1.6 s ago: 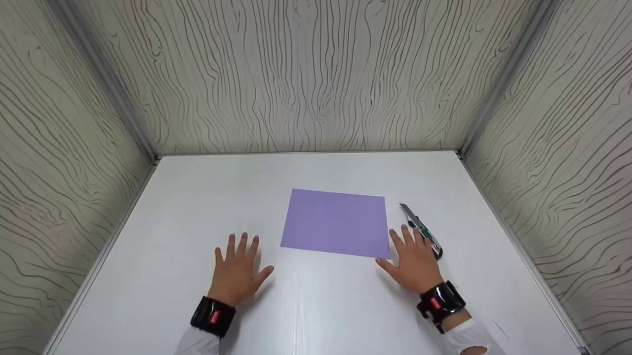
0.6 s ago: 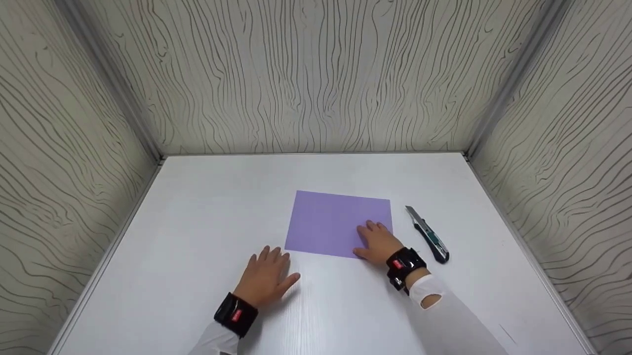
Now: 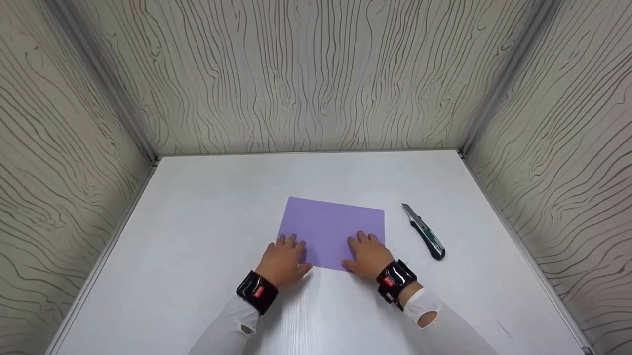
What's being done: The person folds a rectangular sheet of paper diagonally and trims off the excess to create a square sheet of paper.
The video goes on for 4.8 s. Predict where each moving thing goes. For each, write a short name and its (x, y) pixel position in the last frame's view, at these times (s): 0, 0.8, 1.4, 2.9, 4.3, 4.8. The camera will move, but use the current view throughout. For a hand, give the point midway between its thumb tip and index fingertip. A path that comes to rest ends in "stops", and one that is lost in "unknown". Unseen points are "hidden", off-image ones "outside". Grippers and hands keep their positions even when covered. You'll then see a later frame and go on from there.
purple sheet of paper: (331, 235) (323, 245) (325, 253) (317, 247) (311, 244) (311, 244)
right hand: (354, 260) (349, 278) (358, 281) (355, 275) (372, 256) (371, 257)

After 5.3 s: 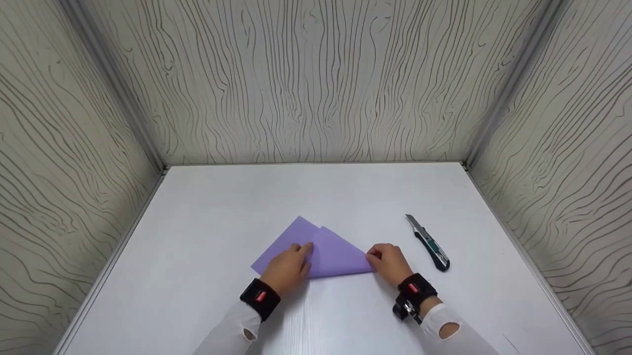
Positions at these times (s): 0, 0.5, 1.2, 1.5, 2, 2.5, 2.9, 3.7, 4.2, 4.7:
left hand: (319, 262) (317, 273) (324, 274) (325, 273) (330, 272) stops
right hand: (374, 266) (373, 267) (375, 267) (374, 267) (378, 268) (381, 270) (381, 267) (342, 270) stops

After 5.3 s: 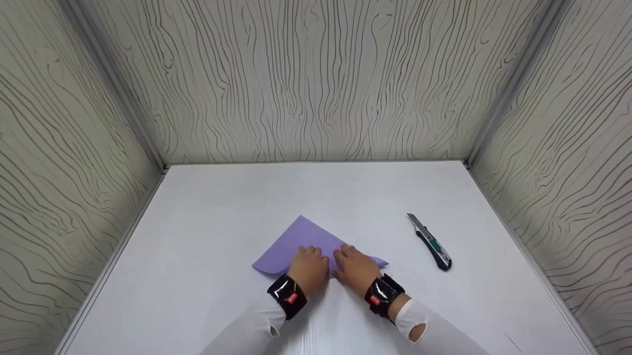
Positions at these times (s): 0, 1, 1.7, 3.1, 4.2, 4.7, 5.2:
left hand: (332, 274) (334, 272) (334, 273) (338, 299) (334, 298) stops
right hand: (342, 270) (343, 270) (352, 272) (352, 275) (357, 288) (357, 288) (367, 287)

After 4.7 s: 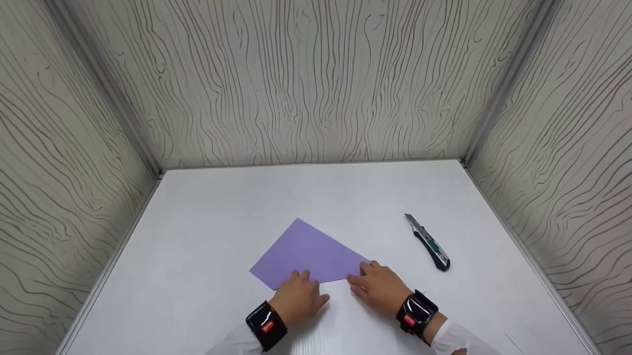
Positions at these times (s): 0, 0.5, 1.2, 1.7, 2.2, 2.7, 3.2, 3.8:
purple sheet of paper: (310, 256) (310, 257) (310, 256) (311, 256) (311, 256) (314, 254) (322, 253) (328, 261)
left hand: (328, 304) (328, 304) (323, 304) (324, 304) (325, 303) (331, 282) (334, 273) (342, 280)
right hand: (356, 291) (365, 290) (366, 290) (367, 290) (374, 291) (374, 299) (370, 319) (358, 302)

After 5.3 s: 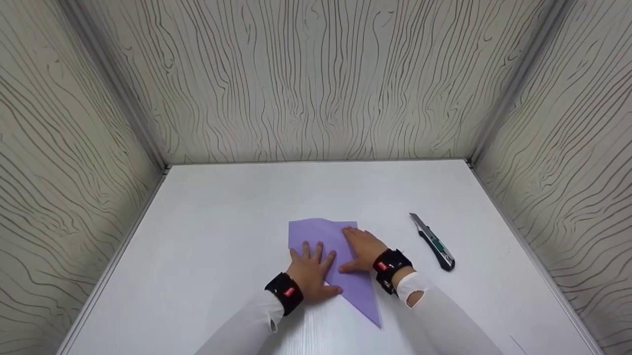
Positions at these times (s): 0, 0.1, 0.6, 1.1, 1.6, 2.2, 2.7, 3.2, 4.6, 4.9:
purple sheet of paper: (333, 259) (333, 259) (337, 259) (338, 253) (342, 249) (346, 244) (352, 256) (358, 266) (347, 258) (348, 250)
left hand: (347, 279) (346, 278) (328, 257) (300, 233) (319, 244) (321, 244) (321, 246) (315, 250) (318, 243) (320, 241)
right hand: (348, 257) (348, 256) (352, 250) (359, 243) (363, 240) (371, 234) (368, 241) (371, 248) (371, 243) (374, 241)

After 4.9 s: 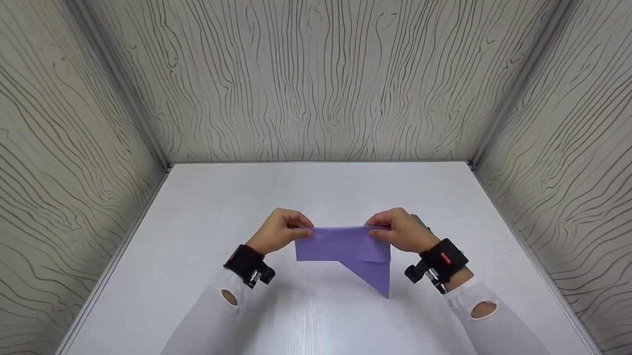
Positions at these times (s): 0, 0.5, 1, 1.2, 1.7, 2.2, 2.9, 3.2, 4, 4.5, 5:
purple sheet of paper: (349, 249) (350, 246) (348, 239) (344, 232) (342, 235) (343, 239) (345, 240) (343, 241) (341, 242) (342, 239) (342, 235)
left hand: (321, 241) (340, 242) (341, 238) (342, 236) (338, 240) (343, 243) (340, 245) (334, 248) (328, 249) (325, 246) (321, 247)
right hand: (375, 242) (372, 241) (372, 236) (365, 233) (356, 240) (352, 243) (362, 247) (362, 247) (360, 247) (371, 247) (375, 242)

